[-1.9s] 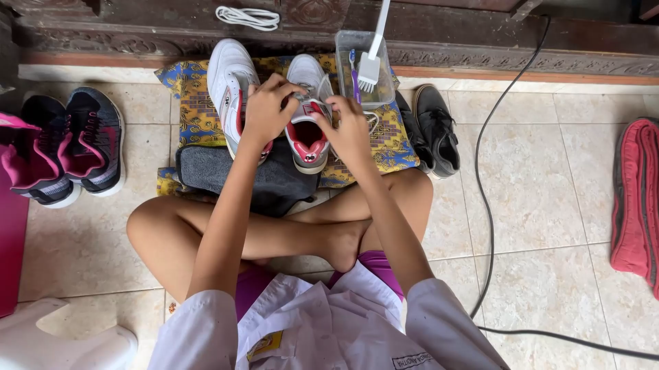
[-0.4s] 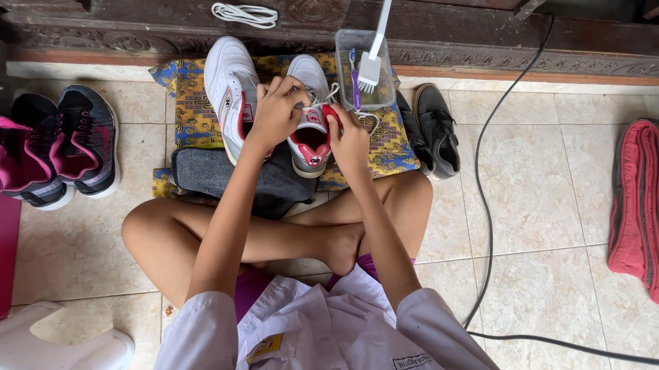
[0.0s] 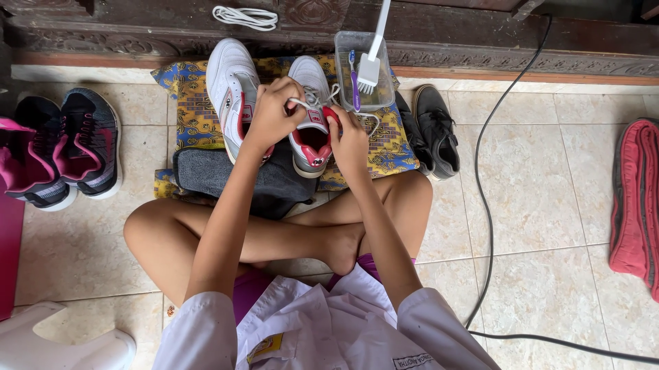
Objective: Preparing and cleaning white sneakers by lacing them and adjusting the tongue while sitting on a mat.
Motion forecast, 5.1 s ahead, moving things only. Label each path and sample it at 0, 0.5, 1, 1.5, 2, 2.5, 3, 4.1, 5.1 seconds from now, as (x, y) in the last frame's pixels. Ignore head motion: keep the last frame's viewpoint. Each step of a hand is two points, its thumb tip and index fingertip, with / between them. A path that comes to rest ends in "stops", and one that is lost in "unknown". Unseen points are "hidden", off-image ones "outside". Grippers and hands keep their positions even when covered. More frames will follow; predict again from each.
white sneaker with red lining: (311, 115) (311, 115) (309, 117) (309, 117) (309, 117) (309, 117) (309, 117) (306, 115) (314, 86)
white shoelace: (319, 101) (317, 97) (317, 97) (333, 86) (325, 79) (299, 91) (313, 110) (318, 100) (318, 92)
left hand: (303, 110)/(289, 111) (296, 92)/(295, 109) (293, 88)/(290, 115) (287, 93)/(284, 118) (285, 102)/(300, 93) (265, 98)/(280, 84) (299, 118)/(306, 105) (304, 98)/(304, 102) (308, 106)/(308, 98)
right hand: (330, 116)/(331, 106) (325, 119)/(330, 107) (323, 111)/(326, 109) (393, 66)/(391, 85) (353, 47)/(355, 37) (298, 76)/(308, 66) (333, 108)/(329, 99) (326, 111)/(328, 106) (335, 108)/(336, 104)

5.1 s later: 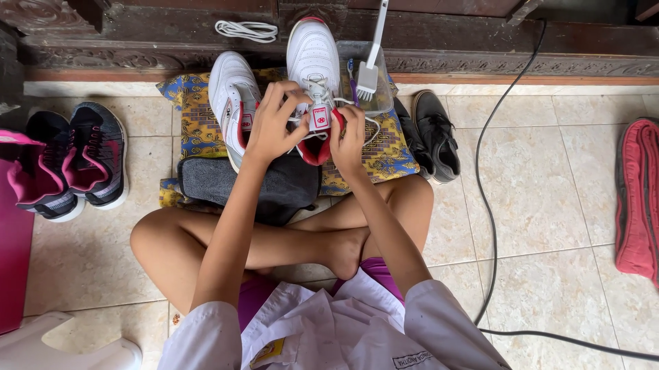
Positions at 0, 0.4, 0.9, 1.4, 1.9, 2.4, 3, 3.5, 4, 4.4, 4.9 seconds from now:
left hand: (309, 112)/(309, 104) (301, 106)/(300, 107) (302, 115)/(305, 102) (302, 113)/(301, 106) (301, 108)/(302, 104) (299, 107)/(304, 107) (297, 101)/(302, 104) (298, 99)/(304, 102) (292, 93)/(298, 96) (301, 97)/(305, 97) (308, 99)/(307, 101)
right hand: (335, 114)/(336, 110) (335, 119)/(336, 115) (327, 121)/(327, 118) (327, 121)/(329, 118) (326, 121)/(328, 117) (331, 123)/(333, 119) (328, 122)/(330, 118) (329, 123)/(329, 119) (328, 126)/(329, 121) (332, 123)/(333, 121) (334, 122)/(334, 121)

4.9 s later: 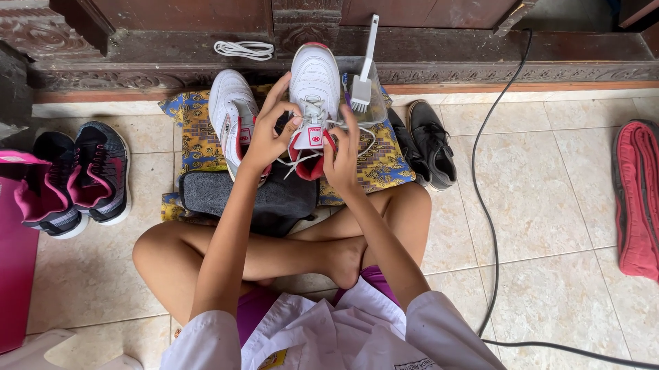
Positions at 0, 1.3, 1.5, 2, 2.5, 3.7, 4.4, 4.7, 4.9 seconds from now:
white shoelace: (312, 116) (336, 120) (331, 121) (322, 118) (312, 113) (307, 120) stops
right hand: (328, 135)/(328, 133) (388, 111)/(389, 102) (362, 142)/(349, 135) (350, 158)/(344, 151) (334, 119)/(326, 110) (317, 134)/(305, 83) (317, 132)/(304, 86) stops

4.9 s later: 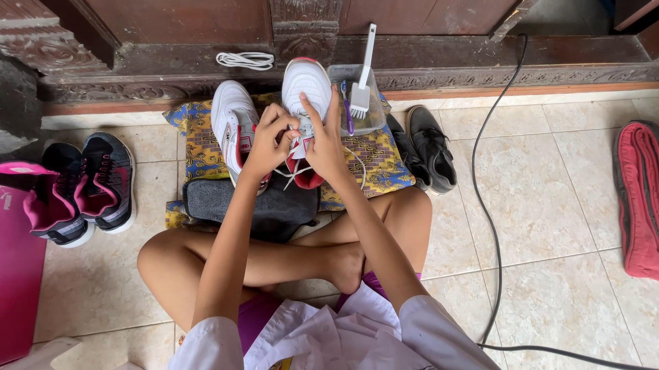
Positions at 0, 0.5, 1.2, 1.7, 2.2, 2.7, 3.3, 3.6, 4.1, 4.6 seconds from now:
right hand: (316, 136)/(301, 95) (317, 138)/(302, 107) (322, 138)/(306, 110) (320, 138)/(308, 117) (312, 134)/(308, 117) (314, 131)/(304, 115) (328, 134)/(313, 124) (326, 136)/(312, 128) stops

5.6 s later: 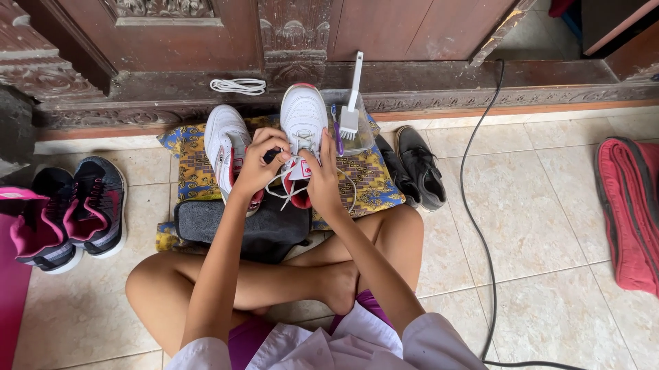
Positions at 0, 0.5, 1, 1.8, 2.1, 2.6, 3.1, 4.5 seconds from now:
left hand: (294, 151)/(289, 154) (303, 161)/(296, 152) (294, 152)/(288, 154) (293, 150)/(288, 153) (294, 151)/(289, 154) (300, 156)/(294, 156) (292, 152)/(287, 156) (295, 159)/(282, 164)

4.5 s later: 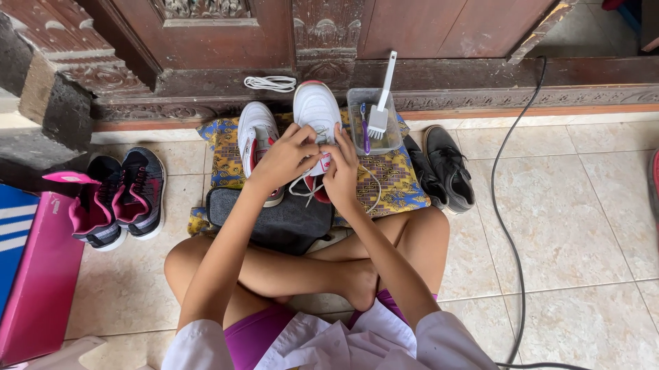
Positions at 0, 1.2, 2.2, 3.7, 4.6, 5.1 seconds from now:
left hand: (321, 154)/(308, 158) (316, 144)/(306, 155) (327, 156)/(313, 151) (316, 148)/(311, 150) (318, 146)/(312, 152) (321, 147)/(320, 150)
right hand: (336, 154)/(320, 150) (338, 156)/(325, 146) (342, 157)/(332, 148) (337, 155)/(324, 142) stops

